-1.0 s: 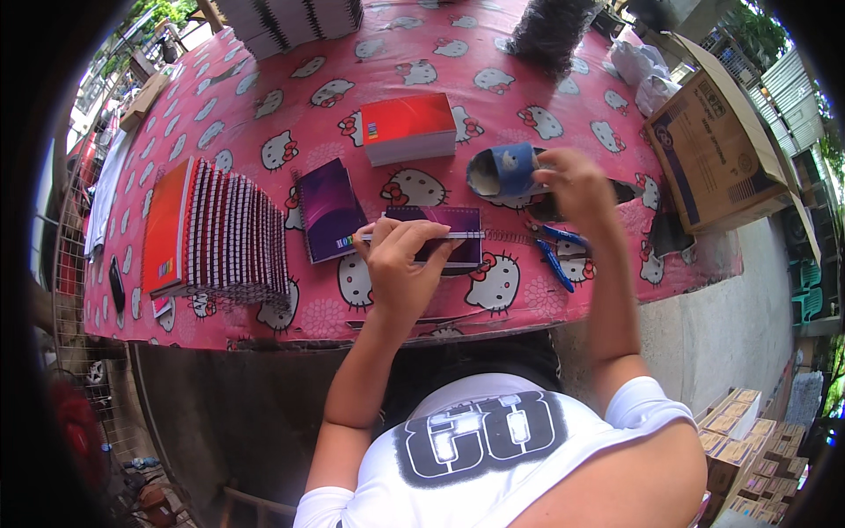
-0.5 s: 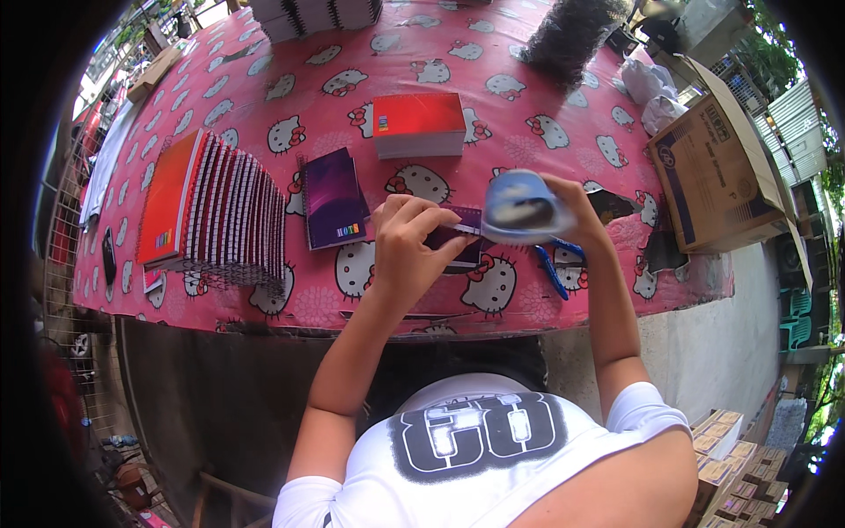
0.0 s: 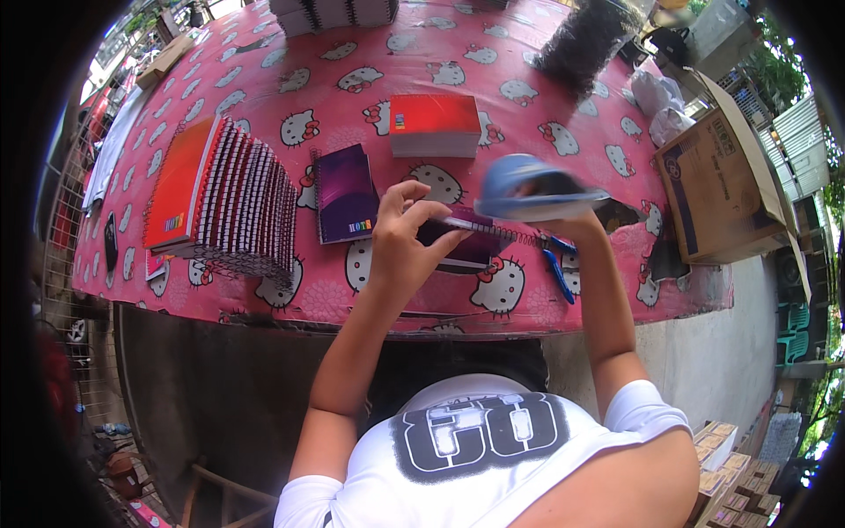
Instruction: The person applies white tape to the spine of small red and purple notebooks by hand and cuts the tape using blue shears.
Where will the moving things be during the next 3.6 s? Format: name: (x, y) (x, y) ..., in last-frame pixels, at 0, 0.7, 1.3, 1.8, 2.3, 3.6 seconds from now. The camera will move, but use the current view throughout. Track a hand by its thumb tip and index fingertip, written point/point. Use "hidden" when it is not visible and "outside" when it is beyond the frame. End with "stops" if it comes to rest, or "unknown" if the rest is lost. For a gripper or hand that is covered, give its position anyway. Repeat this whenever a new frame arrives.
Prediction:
blue slide sandal: (539, 191) (517, 178) (517, 178) (516, 184) (562, 207) (542, 181)
purple spiral notebook: (466, 234) (457, 233) (458, 235) (473, 237) (471, 239) (439, 227)
left hand: (461, 229)/(444, 210) (458, 228)/(447, 212) (457, 232)/(446, 216) (469, 237)/(460, 219) (471, 240)/(456, 217) (460, 271)/(452, 256)
right hand: (514, 213)/(512, 185) (478, 225)/(484, 212) (478, 228)/(482, 218) (547, 200)/(541, 169) (530, 226)/(524, 200) (541, 279)/(556, 247)

